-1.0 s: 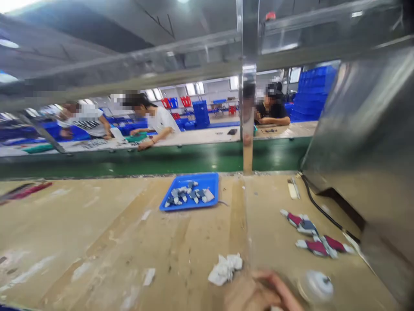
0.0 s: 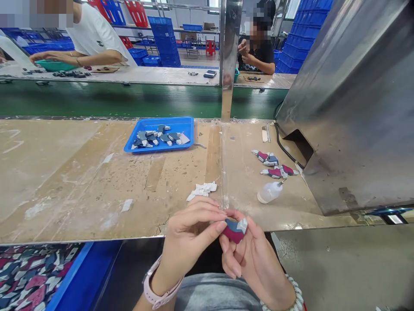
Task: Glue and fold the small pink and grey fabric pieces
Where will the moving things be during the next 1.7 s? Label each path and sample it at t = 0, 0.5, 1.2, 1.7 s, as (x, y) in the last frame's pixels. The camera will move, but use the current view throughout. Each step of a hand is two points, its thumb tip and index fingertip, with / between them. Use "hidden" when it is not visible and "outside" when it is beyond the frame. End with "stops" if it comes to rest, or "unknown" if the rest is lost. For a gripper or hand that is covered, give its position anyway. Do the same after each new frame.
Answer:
pink and grey piece with white tips: (234, 229) (234, 225) (236, 229) (242, 240)
left hand: (226, 225)/(227, 223) (217, 208)/(223, 212) (229, 239)/(221, 245) (239, 271)/(230, 235)
right hand: (246, 213)/(221, 216) (245, 211)/(225, 224) (248, 214)/(227, 221) (253, 224)/(227, 223)

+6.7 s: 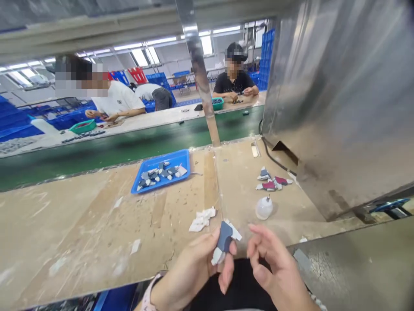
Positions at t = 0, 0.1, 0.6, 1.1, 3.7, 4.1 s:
pink and grey piece with white tips: (225, 239) (235, 260) (253, 276) (263, 290) (235, 242) (235, 244)
translucent plastic glue bottle: (264, 207) (264, 207) (264, 207) (264, 207) (277, 228) (270, 230)
left hand: (222, 227)/(235, 255) (230, 243)/(246, 278) (268, 301)/(252, 265) (262, 301)/(263, 274) (226, 257)/(235, 249) (226, 260)/(235, 249)
right hand: (253, 271)/(244, 239) (248, 271)/(242, 242) (258, 260)/(252, 257) (278, 297)/outside (279, 224)/(276, 226) (270, 234)/(268, 229)

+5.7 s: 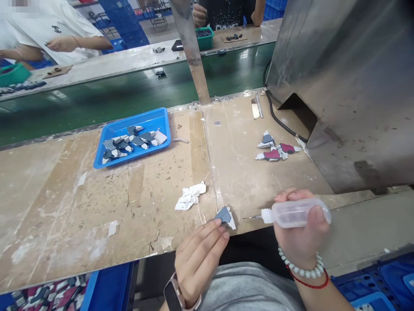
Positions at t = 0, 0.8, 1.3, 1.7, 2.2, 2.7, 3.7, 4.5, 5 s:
pink and grey piece with white tips: (224, 217) (228, 216) (226, 213) (226, 213) (226, 212) (225, 213) (225, 261) outside outside
translucent plastic glue bottle: (298, 213) (285, 214) (276, 214) (273, 215) (271, 215) (276, 215) (270, 181) stops
left hand: (220, 243)/(229, 242) (225, 224)/(230, 224) (220, 216)/(224, 223) (221, 217)/(224, 225) (220, 215)/(223, 225) (219, 214)/(220, 225) (214, 276)/(224, 249) outside outside
right hand: (315, 205)/(293, 202) (280, 205)/(272, 204) (263, 212)/(266, 204) (259, 219)/(259, 206) (268, 218)/(258, 204) (274, 208)/(266, 202) (276, 250)/(276, 217) unknown

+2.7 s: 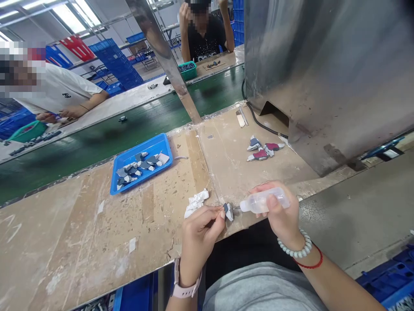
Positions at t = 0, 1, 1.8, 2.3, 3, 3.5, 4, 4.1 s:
pink and grey piece with white tips: (228, 211) (228, 243) outside outside outside (224, 217) (226, 209) (227, 209)
translucent plastic glue bottle: (267, 201) (260, 176) stops
left hand: (223, 212)/(225, 223) (220, 254)/(227, 236) outside/(267, 292) outside outside/(277, 301) (234, 222)/(237, 209) (235, 210)/(237, 202) (236, 209)/(237, 201)
right hand: (262, 195)/(258, 193) (269, 229)/(267, 203) outside/(272, 309) unknown

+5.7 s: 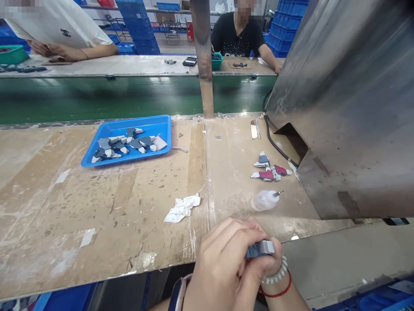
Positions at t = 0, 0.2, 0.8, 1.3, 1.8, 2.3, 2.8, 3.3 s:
pink and grey piece with white tips: (259, 250) (249, 236) (236, 223) (236, 226) (236, 228) (239, 225) (239, 227) (241, 240)
left hand: (271, 256)/(272, 243) (258, 240)/(261, 233) (250, 225)/(247, 224) (253, 233)/(252, 226) (253, 239)/(253, 228) (255, 234)/(254, 226) (257, 239)/(254, 228) (263, 255)/(259, 239)

